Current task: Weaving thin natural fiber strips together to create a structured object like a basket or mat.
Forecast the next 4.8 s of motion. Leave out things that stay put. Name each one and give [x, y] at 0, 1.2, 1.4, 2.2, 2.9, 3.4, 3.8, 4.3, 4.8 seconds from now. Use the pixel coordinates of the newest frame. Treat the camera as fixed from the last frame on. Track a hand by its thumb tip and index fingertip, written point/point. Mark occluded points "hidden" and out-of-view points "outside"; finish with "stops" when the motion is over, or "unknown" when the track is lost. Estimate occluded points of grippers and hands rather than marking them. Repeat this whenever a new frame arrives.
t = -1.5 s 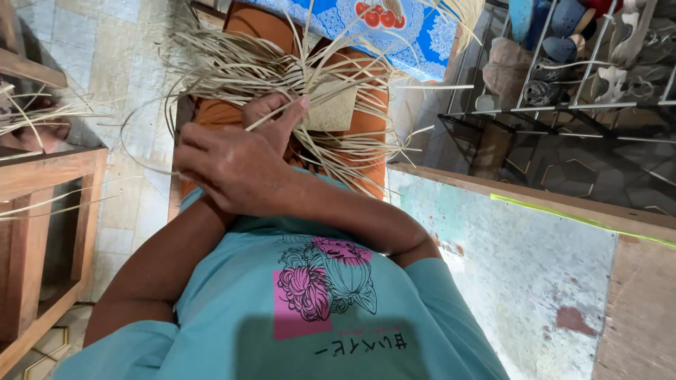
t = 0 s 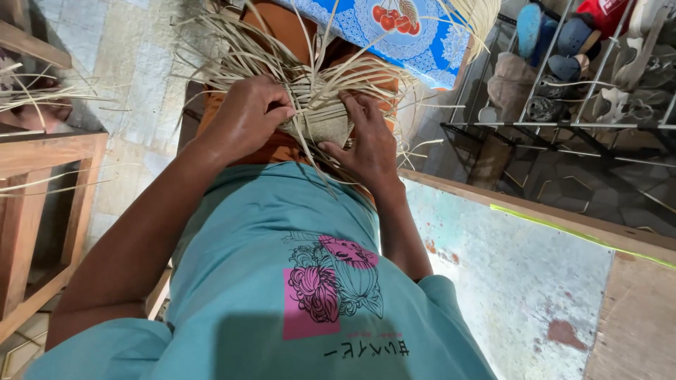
partly woven straw basket with loose fiber strips: [317, 108] [310, 95] [308, 94] [304, 94] [308, 94] [306, 91] [304, 93] [306, 93] [309, 96]
left hand: [291, 107]/[289, 109] [294, 100]/[297, 105] [294, 104]/[298, 104] [291, 112]/[286, 120] [304, 109]/[301, 106] [298, 101]/[296, 112] [299, 99]/[291, 114] [291, 91]/[284, 106] [292, 95]/[289, 109]
right hand: [321, 147]/[341, 89] [308, 127]/[299, 119] [317, 124]/[308, 116] [293, 111]/[286, 103] [318, 96]/[328, 109] [310, 87]/[306, 96] [304, 79]/[302, 90] [321, 93]/[324, 88] [321, 95]/[307, 90]

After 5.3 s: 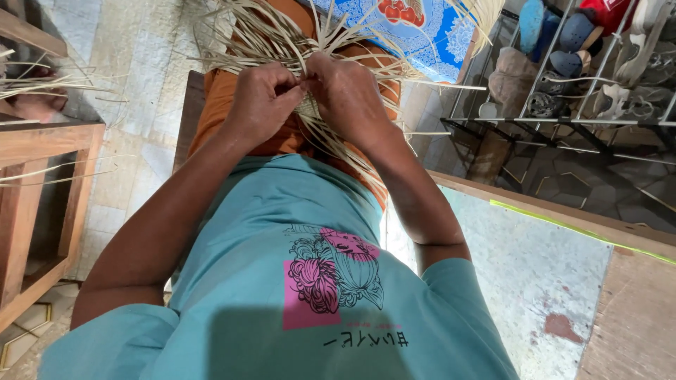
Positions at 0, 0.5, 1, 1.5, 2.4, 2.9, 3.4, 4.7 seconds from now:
left hand: [307, 83]/[295, 100] [300, 93]/[301, 98] [295, 93]/[294, 107] [301, 94]/[299, 103] [300, 92]/[299, 102] [303, 96]/[270, 107] [302, 95]/[304, 108] [302, 99]/[289, 113]
right hand: [313, 79]/[313, 78] [310, 104]/[320, 111] [321, 116]/[321, 113] [310, 120]/[324, 130] [316, 90]/[308, 81] [304, 62]/[314, 69] [309, 125]/[306, 127] [322, 98]/[321, 87]

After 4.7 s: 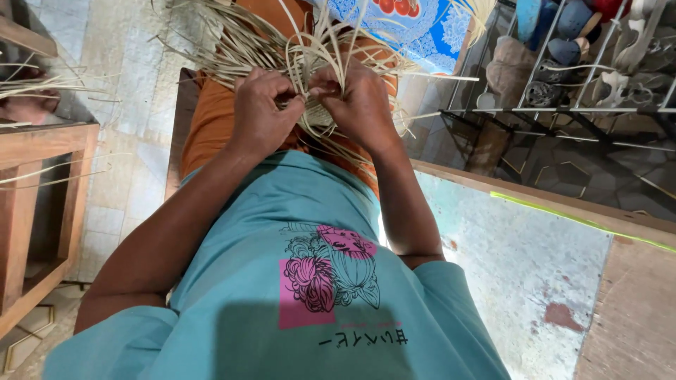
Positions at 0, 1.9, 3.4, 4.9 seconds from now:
partly woven straw basket with loose fiber strips: [313, 89] [323, 85] [323, 80] [329, 92]
left hand: [296, 95]/[283, 110] [316, 89]/[306, 82] [307, 89]/[290, 86] [317, 94]/[304, 93]
right hand: [316, 93]/[314, 83] [338, 110]/[323, 115] [318, 108]/[327, 110] [170, 162]/[173, 164]

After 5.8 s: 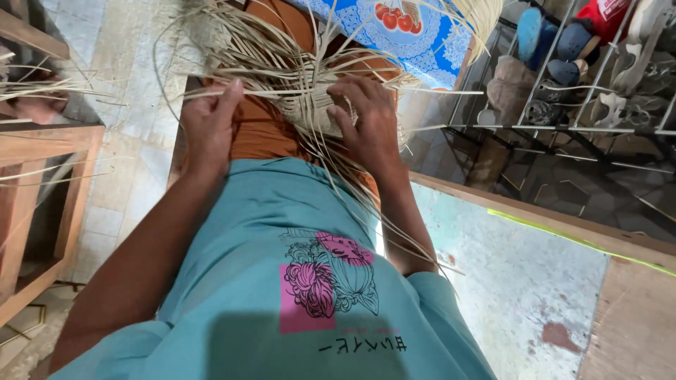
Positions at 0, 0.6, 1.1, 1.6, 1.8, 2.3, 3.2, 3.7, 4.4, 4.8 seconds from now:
left hand: [252, 92]/[256, 106] [300, 109]/[297, 113] [288, 116]/[289, 121] [286, 123]/[289, 130] [291, 118]/[293, 122] [292, 116]/[293, 126] [295, 110]/[294, 117] [293, 106]/[286, 119] [299, 104]/[290, 118] [295, 107]/[297, 115]
right hand: [328, 106]/[330, 91] [321, 123]/[329, 111] [317, 125]/[329, 114] [298, 146]/[288, 139] [313, 140]/[307, 137] [290, 127]/[289, 123] [324, 102]/[333, 118] [292, 99]/[299, 99] [319, 104]/[307, 98] [316, 115]/[308, 113]

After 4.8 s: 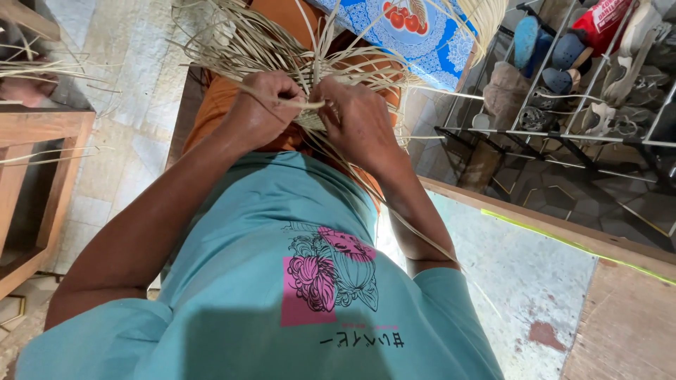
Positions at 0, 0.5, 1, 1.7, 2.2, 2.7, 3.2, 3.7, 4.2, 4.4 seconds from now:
partly woven straw basket with loose fiber strips: [315, 91] [320, 97] [328, 90] [336, 89] [327, 92] [326, 93] [328, 93] [330, 96] stops
left hand: [301, 96]/[301, 105] [298, 98]/[301, 105] [302, 97]/[302, 105] [309, 102]/[308, 112] [307, 102]/[307, 102] [308, 103]/[305, 112] [313, 99]/[304, 109] [313, 101]/[305, 114] [309, 111]/[303, 121] [308, 107]/[289, 118]
right hand: [323, 106]/[315, 102] [326, 119]/[327, 124] [317, 127]/[321, 124] [318, 90]/[313, 98] [322, 97]/[322, 92] [317, 79]/[314, 74] [320, 129]/[324, 123] [320, 134]/[321, 136] [342, 78]/[345, 92] [337, 92]/[338, 93]

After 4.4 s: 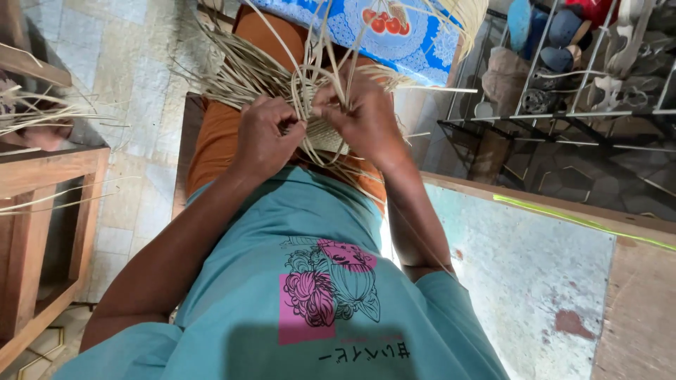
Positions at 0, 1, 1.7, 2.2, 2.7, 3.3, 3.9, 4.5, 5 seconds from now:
left hand: [296, 120]/[279, 132] [299, 111]/[291, 114] [296, 104]/[293, 122] [305, 114]/[292, 107] [307, 108]/[299, 107] [297, 103]/[288, 121] [301, 108]/[287, 104] [298, 103]/[292, 107] [300, 107]/[298, 127]
right hand: [318, 103]/[318, 104] [318, 142]/[321, 140] [350, 155]/[301, 190] [308, 123]/[306, 107] [305, 114]/[300, 94] [275, 109]/[281, 111] [195, 162]/[196, 156] [202, 176]/[198, 177] [324, 138]/[336, 101]

